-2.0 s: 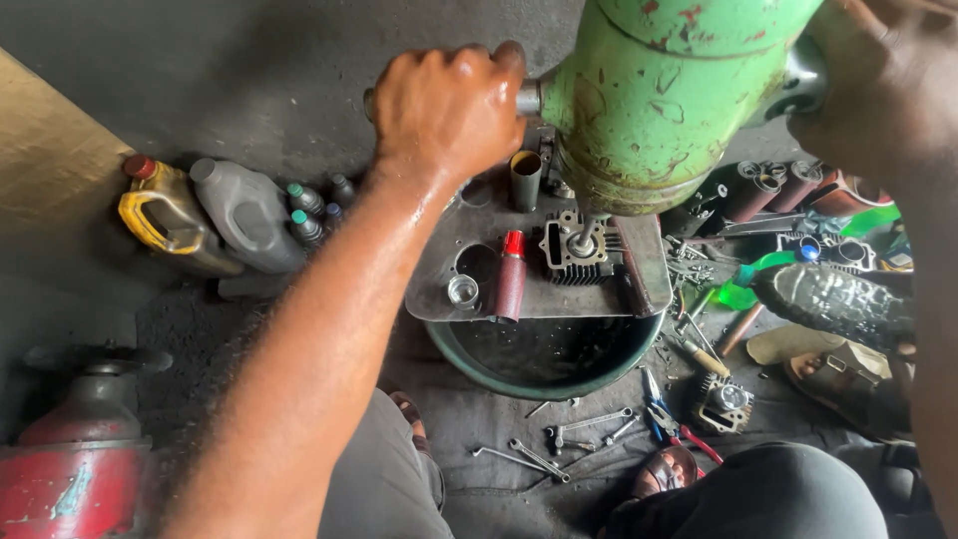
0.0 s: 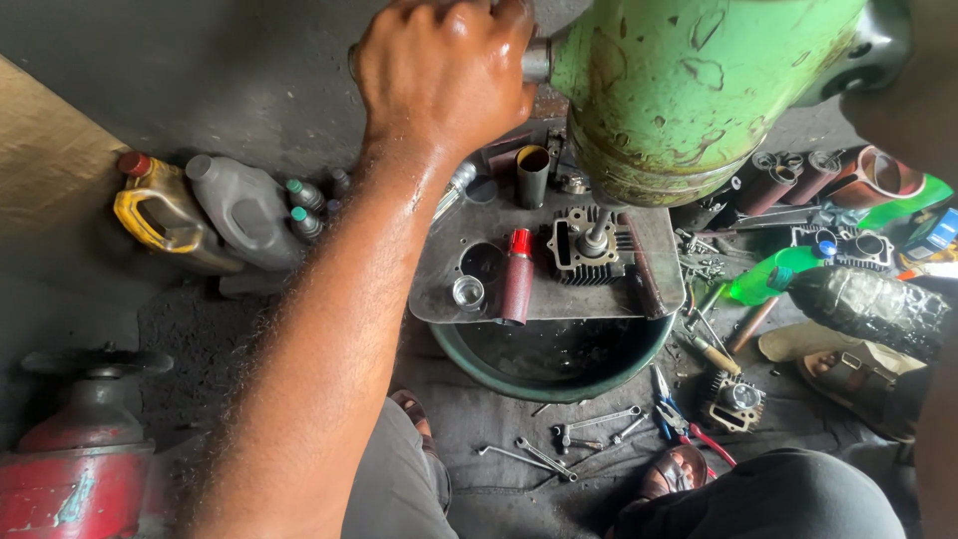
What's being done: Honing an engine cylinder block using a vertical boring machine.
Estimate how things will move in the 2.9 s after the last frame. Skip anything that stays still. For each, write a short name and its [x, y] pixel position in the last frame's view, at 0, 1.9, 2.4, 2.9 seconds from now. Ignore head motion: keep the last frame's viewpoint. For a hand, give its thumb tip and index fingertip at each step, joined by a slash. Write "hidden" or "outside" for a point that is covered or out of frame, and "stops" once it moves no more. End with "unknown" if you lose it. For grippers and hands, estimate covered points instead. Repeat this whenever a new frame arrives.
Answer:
green honing drill with side handles: [689, 82] [730, 52] [703, 82] [708, 92]
left hand: [509, 61]/[509, 17] [509, 1]/[512, 2] [515, 58]/[511, 28] [503, 78]/[510, 57]

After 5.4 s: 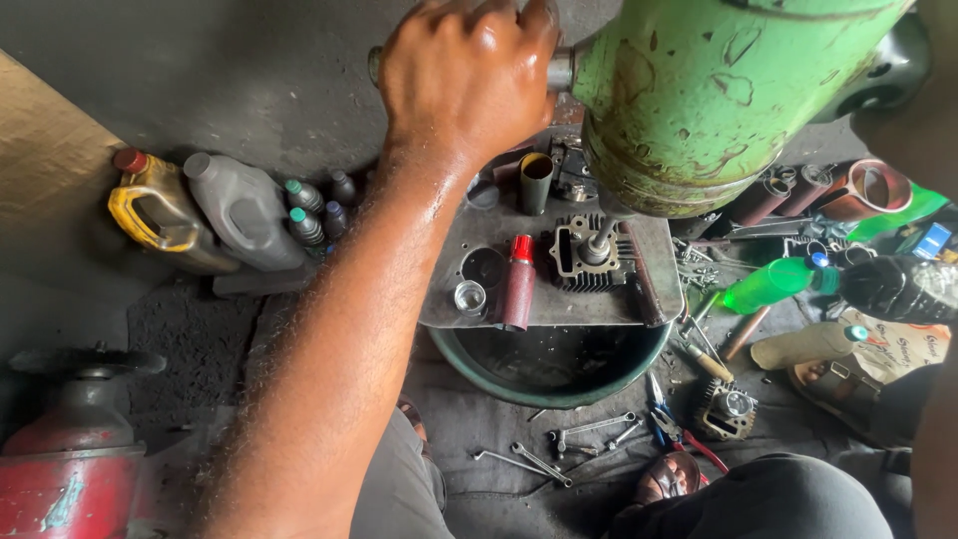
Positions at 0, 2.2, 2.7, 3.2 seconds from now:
green honing drill with side handles: [707, 90] [719, 74] [710, 95] [704, 103]
left hand: [523, 66]/[530, 31] [529, 35]/[538, 9] [523, 73]/[528, 50] [522, 89]/[529, 75]

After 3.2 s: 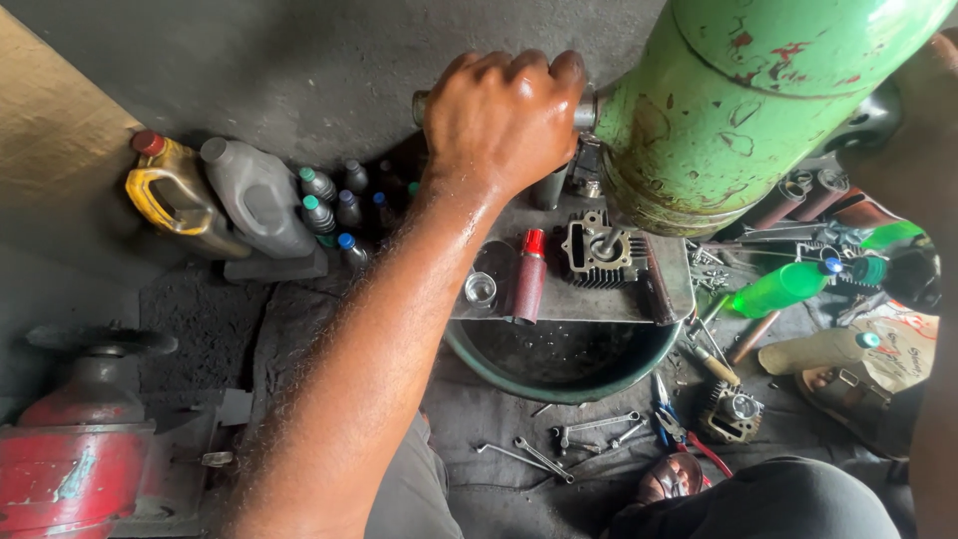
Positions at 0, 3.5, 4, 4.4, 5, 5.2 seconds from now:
green honing drill with side handles: [726, 117] hidden [826, 33] [639, 42] stops
clear plastic bottle with green cap: hidden hidden [710, 115] [710, 115] [721, 155] [732, 188]
silver honing head: [602, 246] [620, 256] hidden hidden hidden [496, 244]
right hand: [834, 128]/[829, 71] [873, 198]/[856, 203] [615, 276]/[613, 266] [630, 281]/[620, 265] [717, 173]/[749, 130] [722, 193]/[759, 168]

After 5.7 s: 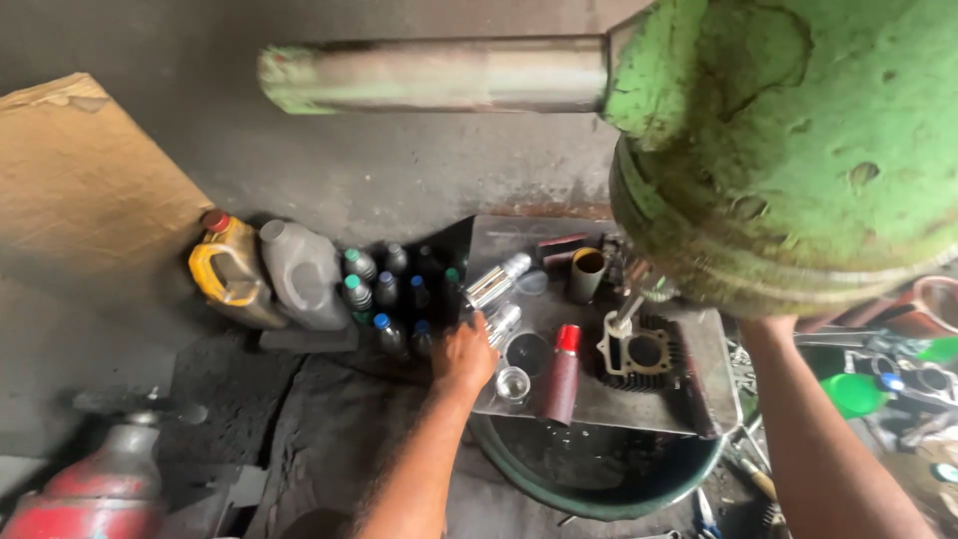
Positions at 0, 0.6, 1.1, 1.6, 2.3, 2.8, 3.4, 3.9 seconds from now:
clear plastic bottle with green cap: [778, 343] [810, 426] [852, 430] [857, 427] [839, 436] [771, 375] [831, 429] [857, 433]
small silver piston: [512, 385] [512, 385] [512, 385] [512, 385] [512, 385] [510, 381] [624, 352] [635, 346]
silver honing head: [498, 325] [482, 334] stops
left hand: [497, 351]/[480, 321] [599, 332]/[608, 332] [597, 337]/[595, 339] [602, 336]/[598, 346] [599, 320]/[604, 324] [482, 390]/[507, 345] [600, 359]/[604, 322] [593, 353]/[613, 324]
right hand: [749, 277]/[774, 257] [773, 416]/[764, 394] [773, 414]/[766, 388] [768, 402]/[748, 378] [755, 415]/[751, 387] [732, 407]/[764, 345] [739, 394]/[724, 365] [754, 400]/[734, 366]

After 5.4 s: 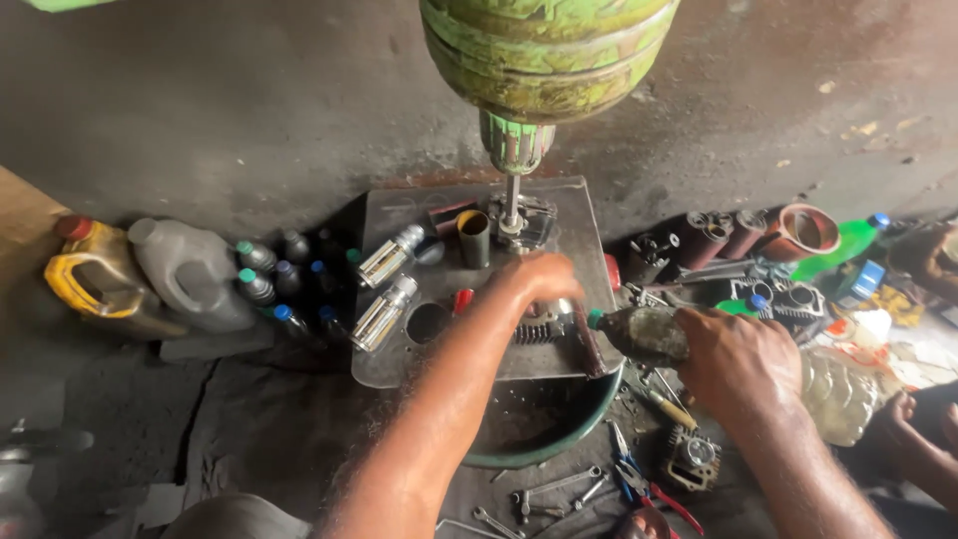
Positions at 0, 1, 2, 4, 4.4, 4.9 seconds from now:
clear plastic bottle with green cap: [726, 362] [669, 284] [668, 268] hidden [611, 202] [611, 202]
small silver piston: [555, 305] [533, 286] [539, 298] [534, 417] [461, 385] [420, 365]
left hand: [566, 298]/[554, 289] [538, 299]/[546, 268] [539, 313]/[539, 309] [530, 422]/[534, 411] [480, 416]/[468, 377] [421, 313]/[406, 285]
right hand: [694, 360]/[681, 326] [657, 325]/[685, 274] [653, 308]/[689, 256] [589, 368]/[564, 338] [581, 352]/[585, 296] [580, 343]/[580, 279]

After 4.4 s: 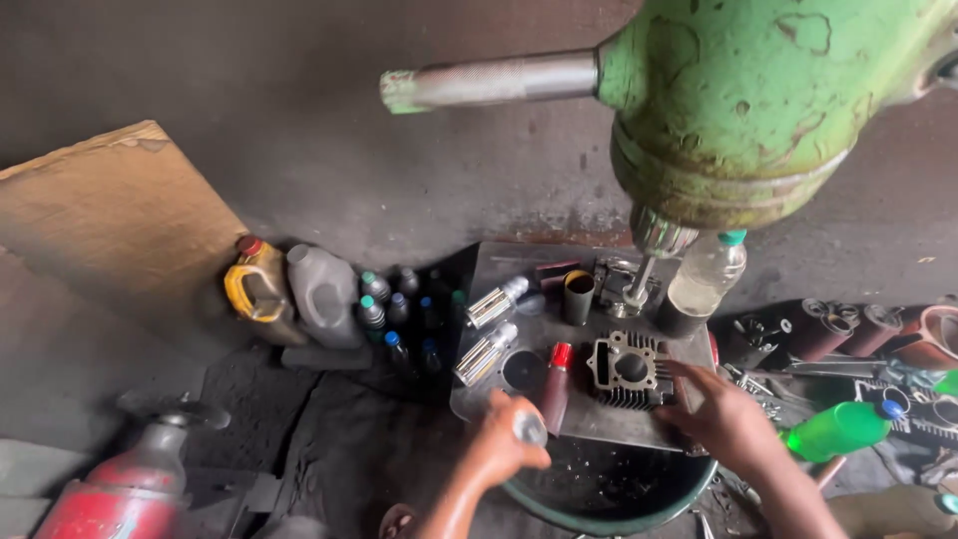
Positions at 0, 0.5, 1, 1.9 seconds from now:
small silver piston: [528, 430] [491, 403] [491, 403] hidden
red-tipped honing head: [560, 361] [560, 361] [560, 355] [693, 350]
maroon cylindrical sleeve: [552, 401] [552, 401] [549, 390] [542, 326]
left hand: [542, 464]/[534, 422] [495, 352]/[485, 324] [567, 402]/[538, 383] [555, 349]/[538, 320]
right hand: [655, 416]/[663, 359] [657, 407]/[661, 342] [647, 403]/[646, 342] [735, 323]/[702, 328]

